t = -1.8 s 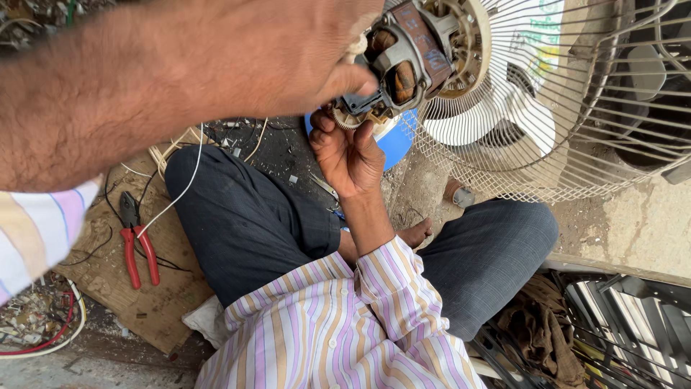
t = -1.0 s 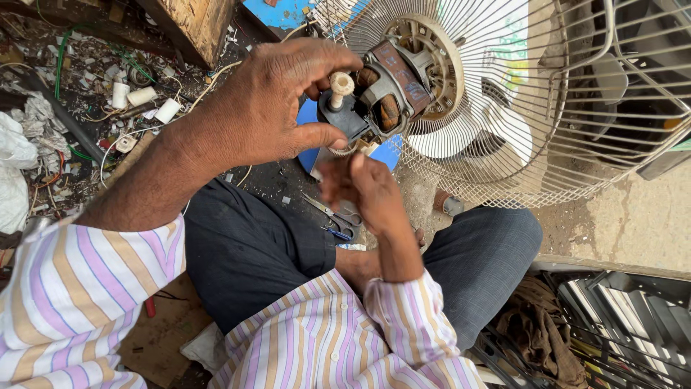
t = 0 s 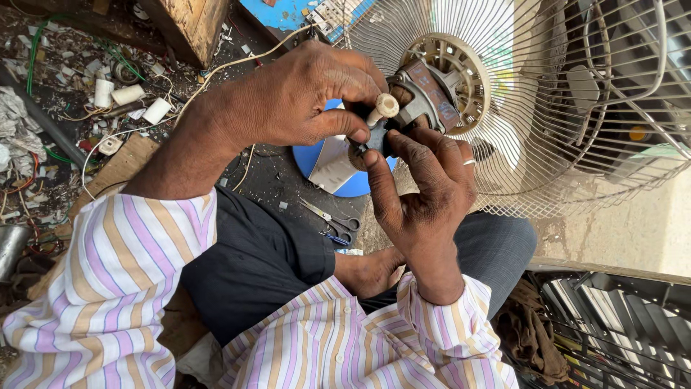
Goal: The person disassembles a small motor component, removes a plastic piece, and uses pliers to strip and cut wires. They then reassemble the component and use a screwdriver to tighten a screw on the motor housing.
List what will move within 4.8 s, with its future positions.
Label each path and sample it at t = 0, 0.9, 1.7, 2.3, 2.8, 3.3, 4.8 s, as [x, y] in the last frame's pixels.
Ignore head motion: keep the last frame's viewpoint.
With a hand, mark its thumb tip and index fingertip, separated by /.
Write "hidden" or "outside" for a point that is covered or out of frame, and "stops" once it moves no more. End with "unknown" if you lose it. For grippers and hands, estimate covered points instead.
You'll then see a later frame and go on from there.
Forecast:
table fan with wire guard and blue base: [437, 95] [426, 72] [362, 80] [371, 74] [373, 73] [363, 75] [350, 83]
black gearbox cover with white knob shaft: [375, 124] [394, 125] [346, 76] [336, 89] [336, 88] [327, 90] [335, 89]
blue-handled screwdriver: [336, 239] [336, 239] [317, 223] [294, 205] [259, 141] [246, 135] [255, 117]
left hand: [365, 141]/[379, 109] [379, 130]/[384, 100] [327, 213]/[331, 211] [297, 216]/[284, 198] [245, 158]/[233, 134] [229, 153]/[219, 132] [233, 133]/[238, 125]
right hand: [368, 154]/[394, 134] [376, 146]/[415, 122] [347, 124]/[330, 71] [351, 130]/[316, 56] [354, 125]/[315, 53] [351, 124]/[304, 50] [353, 133]/[317, 64]

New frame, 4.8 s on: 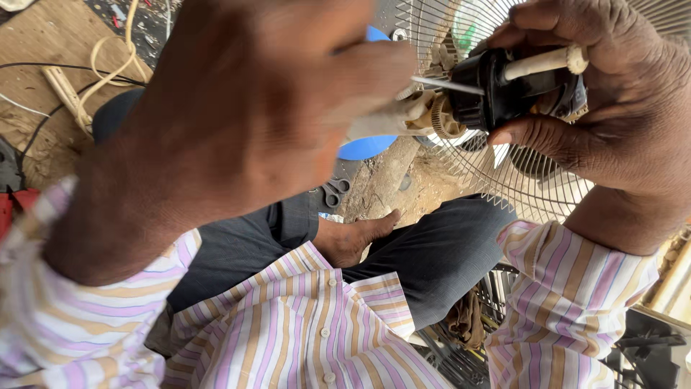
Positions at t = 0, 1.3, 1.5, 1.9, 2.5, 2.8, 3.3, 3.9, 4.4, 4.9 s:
table fan with wire guard and blue base: [551, 76] [518, 65] [508, 57] [505, 53] [485, 57] [511, 59] [585, 68] [628, 91] [635, 126] [608, 110]
black gearbox cover with white knob shaft: [516, 73] [546, 55] [547, 50] [582, 56] [525, 87] [540, 93] [539, 101] [550, 124] [564, 134] [556, 125]
blue-handled screwdriver: [416, 79] [277, 45] [270, 110] [272, 105] [251, 115] stops
left hand: [351, 83]/[362, 73] [261, 70]/[262, 51] [269, 119]/[267, 107] [275, 114]/[271, 108] [478, 107]/[475, 56] [490, 105]/[482, 72] [490, 102]/[493, 75] [516, 115]/[562, 90] [528, 120]/[573, 107] [519, 124]/[555, 107]
right hand: [496, 139]/[520, 26] [523, 39]/[532, 33] [520, 42]/[536, 27] [540, 53]/[539, 41] [527, 82]/[545, 50] [531, 96]/[562, 56] [507, 172]/[526, 169] [498, 165]/[540, 164] [493, 176]/[537, 170] [508, 175]/[597, 114]

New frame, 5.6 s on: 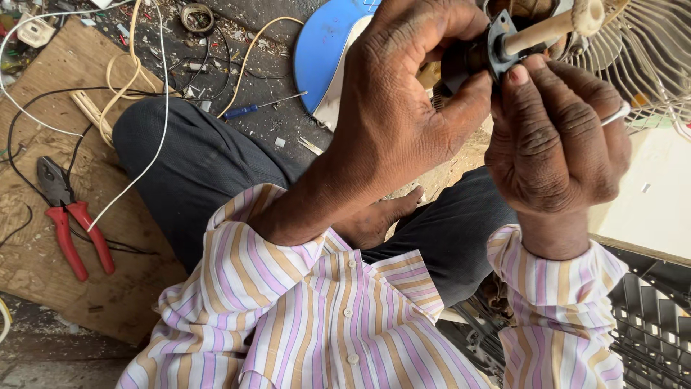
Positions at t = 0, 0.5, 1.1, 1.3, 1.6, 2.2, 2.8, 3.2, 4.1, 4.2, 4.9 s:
table fan with wire guard and blue base: [540, 22] [520, 0] [545, 11] [537, 19] [541, 1] outside outside outside outside outside [479, 54]
black gearbox cover with white knob shaft: [513, 45] [499, 34] [514, 45] [512, 62] [513, 41] [516, 34] [539, 29] [538, 28] [544, 18] outside [357, 50]
left hand: [485, 72]/[478, 36] [476, 60]/[468, 15] [481, 64]/[491, 36] [483, 80]/[482, 47] [477, 71]/[478, 21] [472, 66]/[482, 16] [475, 60]/[492, 25] [507, 53]/[523, 13] [510, 48]/outside [478, 31]/outside [351, 58]/[354, 27]
right hand: [497, 80]/[513, 67] [472, 100]/[502, 69] [483, 105]/[508, 77] [498, 106]/[559, 47] [504, 80]/[564, 11] [539, 39]/[561, 18] [532, 33]/[549, 20] [543, 50]/[574, 17] [681, 59]/outside [666, 95]/[682, 71] [423, 178]/[425, 140]

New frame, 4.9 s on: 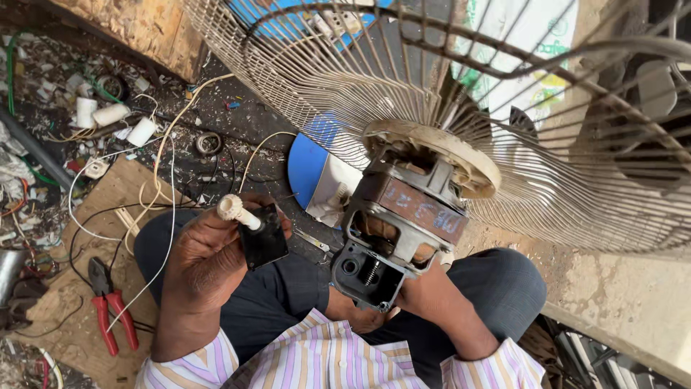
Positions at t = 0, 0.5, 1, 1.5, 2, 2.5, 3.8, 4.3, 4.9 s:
table fan with wire guard and blue base: [421, 178] [410, 232] stops
black gearbox cover with white knob shaft: [259, 230] [281, 239] [304, 239] [301, 234] [302, 231] [305, 230] [309, 232] stops
small white plastic gear: hidden hidden [293, 245] [289, 237] [287, 238] [279, 241] [265, 223] stops
left hand: [244, 246]/[265, 206] [265, 255]/[280, 235] [296, 249]/[294, 240] [295, 241]/[288, 229] [296, 240]/[288, 230] [280, 240]/[279, 235] [307, 237]/[302, 229] [306, 229]/[304, 228] [304, 229]/[302, 231]
right hand: [391, 287]/[384, 254] [332, 295]/[331, 271] [305, 227]/[295, 227] [310, 224]/[295, 220] [314, 223]/[299, 218] [319, 222]/[304, 218] [319, 226]/[308, 221] [321, 224]/[313, 222] [322, 223]/[315, 220]

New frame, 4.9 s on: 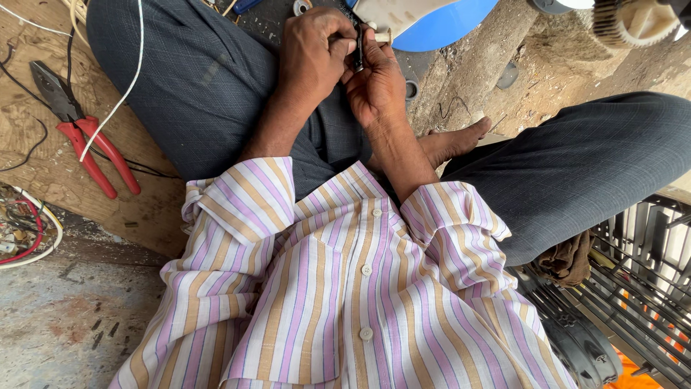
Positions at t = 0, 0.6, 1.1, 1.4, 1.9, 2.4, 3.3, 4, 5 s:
black gearbox cover with white knob shaft: [362, 41] [359, 29] [356, 35] [360, 40] [364, 42] [361, 38] [355, 37] [353, 42] [348, 44]
left hand: [351, 36]/[348, 37] [352, 35]/[349, 21] [353, 45]/[348, 15] [357, 40]/[364, 2] [357, 45]/[362, 27] [355, 38]/[355, 31] [346, 33]/[349, 27] [346, 37]/[345, 31] [338, 35]/[337, 32]
right hand: [376, 33]/[363, 28] [377, 24]/[366, 13] [376, 34]/[366, 15] [385, 27]/[368, 15] [382, 28]/[369, 16] [380, 21]/[366, 18] [381, 34]/[370, 33] [367, 43]/[357, 21] [341, 41]/[342, 27]

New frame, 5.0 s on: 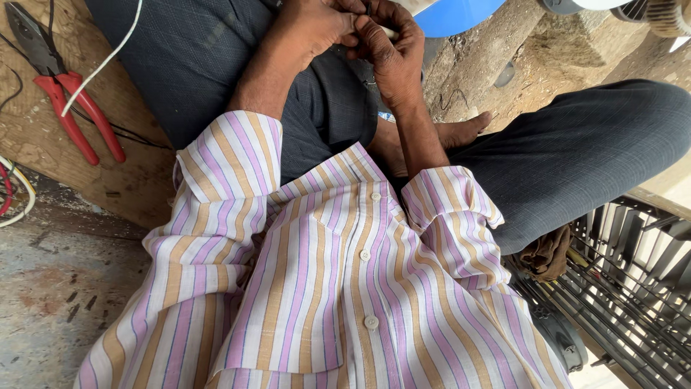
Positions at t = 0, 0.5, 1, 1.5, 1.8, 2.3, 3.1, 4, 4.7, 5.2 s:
black gearbox cover with white knob shaft: [369, 24] [360, 23] [366, 17] [364, 12] [366, 17] [363, 16] [362, 17] [376, 21] [377, 23] [393, 8]
red-handled pliers: [59, 83] [59, 83] [59, 83] [59, 83] [59, 83] [59, 83] [59, 83] [84, 72] [77, 101] [323, 26]
left hand: [359, 13]/[359, 10] [360, 11]/[361, 9] [357, 11]/[358, 8] [362, 7]/[363, 4] [359, 9]/[360, 6] outside/[359, 11] [369, 32]/outside [130, 75]/[76, 61] [114, 136]/[113, 126] [308, 64]/[314, 38]
right hand: [366, 18]/[367, 5] [346, 37]/[352, 9] [358, 36]/[360, 5] [353, 32]/[357, 1] [369, 23]/[369, 2] [390, 25]/[384, 20] [391, 20]/[384, 29] [405, 22]/[388, 39] [409, 24]/[395, 45] [427, 15]/[407, 37]

